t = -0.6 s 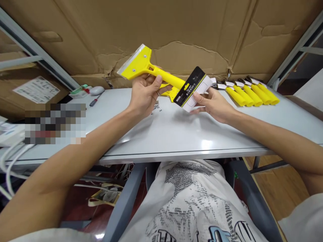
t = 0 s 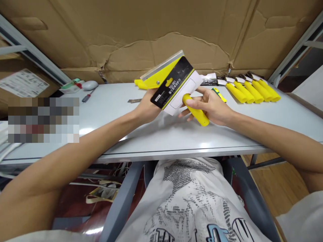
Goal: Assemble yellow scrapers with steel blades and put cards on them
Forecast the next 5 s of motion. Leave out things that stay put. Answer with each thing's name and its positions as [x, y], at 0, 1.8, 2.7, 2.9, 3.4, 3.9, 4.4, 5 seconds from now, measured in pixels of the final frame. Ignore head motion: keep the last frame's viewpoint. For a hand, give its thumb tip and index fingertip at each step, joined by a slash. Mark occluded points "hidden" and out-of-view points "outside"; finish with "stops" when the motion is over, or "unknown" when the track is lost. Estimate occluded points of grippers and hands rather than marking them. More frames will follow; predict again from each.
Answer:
yellow scraper with steel blade: [177, 93] [274, 75] [263, 85] [258, 88] stops
black and white packaging card: [176, 86] [261, 57] [250, 73] stops
yellow plastic scraper handle: hidden [154, 80] [154, 80] [154, 80] [157, 82] [149, 74] [182, 109] [179, 117]
left hand: [183, 96]/[179, 94] [173, 95]/[169, 83] [161, 83]/[158, 77] [155, 83]/[150, 78] [152, 84]/[153, 79] [153, 74]/[149, 72] [187, 111]/[190, 112] [179, 108]/[178, 108]
right hand: [185, 103]/[182, 93] [259, 70]/[265, 55] [256, 70]/[258, 69] [257, 60]/[257, 61] [245, 65]/[243, 66] [241, 66]/[236, 66] [198, 95]/[195, 77] [196, 107]/[196, 102]

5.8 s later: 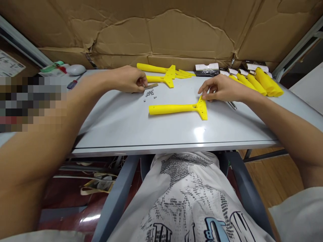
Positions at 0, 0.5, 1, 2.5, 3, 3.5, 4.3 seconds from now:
yellow plastic scraper handle: [179, 108] [179, 108] [179, 108] [179, 108] [179, 108] [181, 106] [178, 100]
steel scraper blade: [146, 87] [142, 83] [184, 82] [197, 91] [197, 95] [207, 90] [202, 96]
left hand: [140, 88]/[144, 88] [136, 81]/[144, 81] [192, 91]/[180, 86] [203, 113]/[193, 111] [202, 112]/[189, 112] [184, 110]/[187, 100] [180, 102]/[183, 96]
right hand: [200, 100]/[199, 97] [200, 90]/[204, 90] [190, 89]/[193, 88] [190, 94]/[199, 91] [191, 91]/[202, 93] [198, 86]/[213, 82] [194, 92]/[201, 80]

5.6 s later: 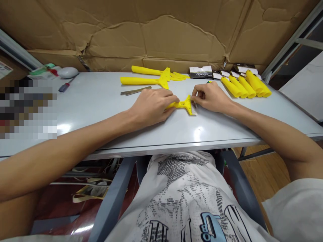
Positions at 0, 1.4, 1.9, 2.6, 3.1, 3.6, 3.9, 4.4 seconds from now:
yellow plastic clamp plate: [179, 76] [179, 76] [175, 75] [202, 69] [196, 112] [195, 120] [193, 121] [212, 88]
left hand: [172, 105]/[174, 104] [155, 81]/[144, 86] [162, 84]/[167, 87] [174, 103]/[175, 100] [175, 105]/[177, 102] stops

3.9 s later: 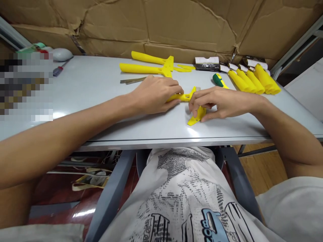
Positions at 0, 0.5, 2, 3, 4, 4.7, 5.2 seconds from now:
yellow plastic scraper handle: [174, 97] [176, 97] [174, 97] [165, 97] stops
steel scraper blade: [198, 95] [198, 95] [198, 100] [195, 106] [195, 106] [195, 106] [197, 98]
yellow plastic clamp plate: [197, 116] [221, 81] [206, 94] hidden [195, 102] [193, 102] [190, 103]
left hand: [178, 99]/[180, 96] [179, 100]/[181, 96] [178, 97]/[180, 97] [179, 104]/[194, 109] [177, 103]/[193, 109] [180, 102]/[192, 110] [181, 102]/[186, 99]
right hand: [198, 121]/[195, 119] [210, 88]/[199, 76] [195, 103]/[194, 94] unknown

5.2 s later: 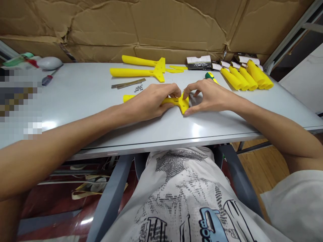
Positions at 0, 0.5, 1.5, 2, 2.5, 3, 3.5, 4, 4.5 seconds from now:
yellow plastic scraper handle: [157, 100] [154, 87] [150, 87] [117, 66] [121, 72] [124, 72] stops
steel scraper blade: [189, 98] [191, 89] [182, 83] [136, 32] [144, 43] stops
yellow plastic clamp plate: [184, 104] [185, 88] [176, 83] [129, 36] [138, 45] stops
small steel screw: hidden hidden hidden [142, 93] [149, 96] [149, 98] [158, 99] [168, 100] hidden
small steel screw: hidden hidden hidden [133, 97] [134, 98] [136, 100] [137, 101] [179, 98] hidden
left hand: [173, 103]/[179, 99] [171, 93]/[183, 96] [181, 91]/[173, 77] [149, 47]/[132, 40] [142, 57]/[139, 48] [147, 58]/[141, 48] [150, 58]/[140, 49] [149, 60]/[140, 49] [153, 61]/[138, 48]
right hand: [183, 115]/[184, 101] [182, 94]/[181, 77] [172, 81]/[182, 85] [150, 93]/[141, 93] [156, 97]/[151, 101] [152, 98]/[153, 101] [142, 102]/[146, 106] [184, 96]/[179, 100] [172, 102]/[166, 104]

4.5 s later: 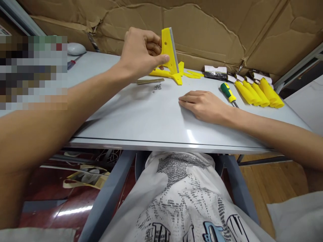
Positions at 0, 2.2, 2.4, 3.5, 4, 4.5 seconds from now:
yellow plastic scraper handle: [149, 69] [147, 67] [148, 67] [146, 63] [143, 62] [158, 83]
steel scraper blade: [175, 50] [171, 49] [172, 50] [172, 47] [170, 45] [186, 69]
yellow plastic clamp plate: [169, 51] [166, 49] [166, 52] [166, 48] [163, 46] [180, 70]
small steel screw: [153, 91] [167, 99] [187, 103] [193, 106] [196, 106] [204, 100]
left hand: [180, 66]/[167, 52] [177, 59]/[165, 50] [176, 60]/[165, 52] [180, 59]/[166, 49] [178, 57]/[164, 47] [181, 79]/[178, 72]
right hand: [188, 106]/[180, 107] [182, 101]/[167, 104] [201, 106]/[184, 104] [195, 104]/[192, 109] [196, 106]/[194, 107] [205, 104]/[204, 105]

